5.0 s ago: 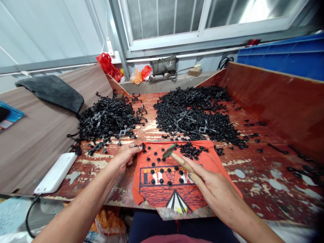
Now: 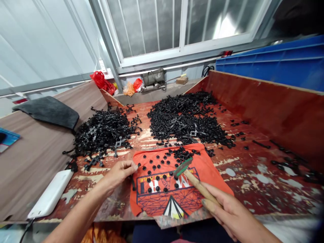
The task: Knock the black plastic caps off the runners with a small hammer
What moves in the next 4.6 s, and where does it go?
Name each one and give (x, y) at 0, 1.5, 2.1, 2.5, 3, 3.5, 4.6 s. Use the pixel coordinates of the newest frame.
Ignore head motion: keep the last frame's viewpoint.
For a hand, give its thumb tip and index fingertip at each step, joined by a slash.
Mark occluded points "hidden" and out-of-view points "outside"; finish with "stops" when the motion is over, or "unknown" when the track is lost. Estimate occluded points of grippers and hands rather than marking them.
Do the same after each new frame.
small hammer with green head and wooden handle: hidden (161, 164) (168, 161) (174, 165) (174, 168) (163, 172) (169, 163)
black plastic runner with caps: (134, 178) (134, 177) (136, 169) (136, 169) (139, 171) stops
left hand: (139, 168)/(135, 174) (141, 170)/(139, 177) (136, 165)/(136, 154) (145, 166)/(137, 169) (150, 167)/(140, 167) (150, 165)/(141, 169) (147, 167)/(141, 170)

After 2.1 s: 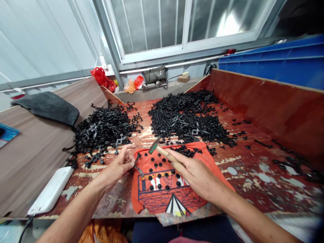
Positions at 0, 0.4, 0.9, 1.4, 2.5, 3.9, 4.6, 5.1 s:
small hammer with green head and wooden handle: (171, 159) (177, 163) (177, 165) (166, 169) (172, 160) (176, 171) (180, 180) (177, 183)
black plastic runner with caps: (138, 166) (138, 166) (141, 168) (142, 167) (142, 167) (132, 163) (141, 178) (143, 179)
left hand: (139, 162)/(138, 151) (148, 163)/(139, 166) (152, 164)/(142, 164) (152, 163)/(143, 166) (149, 164)/(143, 167) (136, 168)/(136, 160) (150, 175)/(146, 172) (151, 175)/(146, 172)
right hand: (176, 159)/(163, 146) (182, 166)/(170, 154) (183, 170)/(172, 157) (175, 176)/(161, 161) (180, 172)/(169, 153) (185, 179)/(171, 162) (193, 191)/(176, 172) (189, 192)/(172, 174)

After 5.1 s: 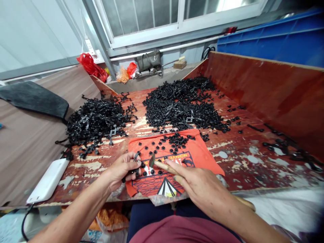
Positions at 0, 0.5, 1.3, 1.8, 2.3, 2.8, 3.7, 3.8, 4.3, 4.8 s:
small hammer with green head and wooden handle: (167, 168) (157, 162) (166, 161) (168, 164) (157, 163) (159, 163) (153, 166) (154, 165) (154, 154) (150, 162)
right hand: (179, 176)/(163, 160) (169, 172)/(157, 156) (174, 168)/(159, 152) (176, 172)/(161, 155) (167, 172)/(155, 157) (168, 170)/(155, 155) (164, 174)/(152, 160) (164, 174)/(153, 160) (164, 166)/(152, 150) (161, 170)/(151, 157)

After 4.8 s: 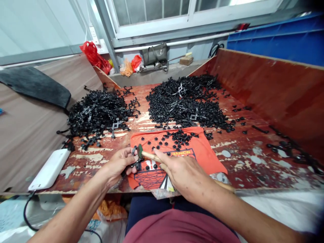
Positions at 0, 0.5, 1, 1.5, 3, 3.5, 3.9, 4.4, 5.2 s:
small hammer with green head and wooden handle: (154, 157) (167, 159) (169, 162) (165, 165) (141, 157) (136, 151) (152, 163) (147, 159) (173, 174)
black plastic runner with caps: (136, 161) (132, 162) (138, 166) (137, 166) (136, 175) (102, 194) (104, 197) (117, 178) (134, 165)
left hand: (142, 158)/(138, 156) (138, 163)/(134, 161) (145, 165)/(137, 162) (146, 164)/(136, 161) (138, 167)/(137, 175) (108, 181)/(108, 180) (108, 184)/(107, 193) (123, 173)/(120, 182) (143, 162)/(138, 170)
right hand: (164, 166)/(155, 152) (174, 165)/(160, 150) (176, 169)/(162, 155) (176, 176)/(164, 158) (150, 169)/(147, 169) (146, 157)/(144, 158) (161, 164)/(159, 168) (157, 164)/(153, 166) (185, 182)/(169, 167)

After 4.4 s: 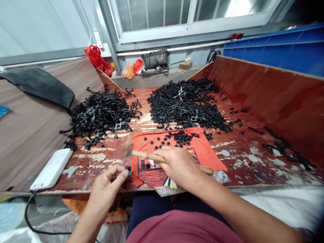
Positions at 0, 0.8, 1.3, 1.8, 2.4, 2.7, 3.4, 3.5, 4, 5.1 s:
small hammer with green head and wooden handle: (152, 157) (177, 170) (164, 165) (161, 166) (171, 160) (172, 161) (164, 166) (165, 164) (163, 165) (158, 168)
black plastic runner with caps: (123, 175) (139, 164) (140, 162) (142, 163) (142, 163) (142, 165) (144, 166) (144, 166) (143, 164) (140, 165)
left hand: (130, 170)/(126, 179) (148, 160)/(142, 168) (146, 160)/(142, 169) (144, 160)/(144, 169) (144, 157)/(139, 167) (146, 159)/(142, 169) (143, 161)/(141, 172) (143, 161)/(141, 172) (142, 159)/(140, 172) (141, 161)/(142, 168)
right hand: (161, 162)/(157, 163) (189, 178)/(174, 164) (176, 174)/(163, 159) (179, 174)/(164, 158) (182, 170)/(170, 153) (183, 171)/(171, 154) (177, 175)/(164, 159) (178, 173)/(165, 157) (178, 173)/(165, 156) (176, 179)/(160, 160)

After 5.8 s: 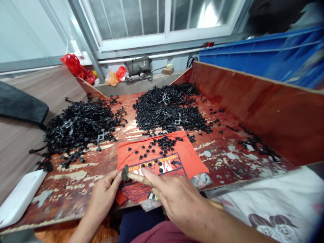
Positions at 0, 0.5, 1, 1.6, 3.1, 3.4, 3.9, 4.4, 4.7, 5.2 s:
small hammer with green head and wooden handle: (142, 180) (184, 163) (178, 164) (183, 162) (178, 168) (168, 165) (168, 160) (163, 170) (175, 150) (165, 144)
black plastic runner with caps: hidden hidden (164, 108) (131, 135) (126, 164) (130, 170) (150, 174) (140, 180) (113, 161) (124, 152)
right hand: (158, 189)/(142, 170) (191, 171)/(177, 154) (189, 179)/(176, 158) (188, 167)/(174, 157) (177, 175)/(171, 174) (165, 173)/(160, 175) (159, 168)/(161, 169) (154, 180)/(156, 182) (176, 156)/(168, 154) (165, 148)/(158, 142)

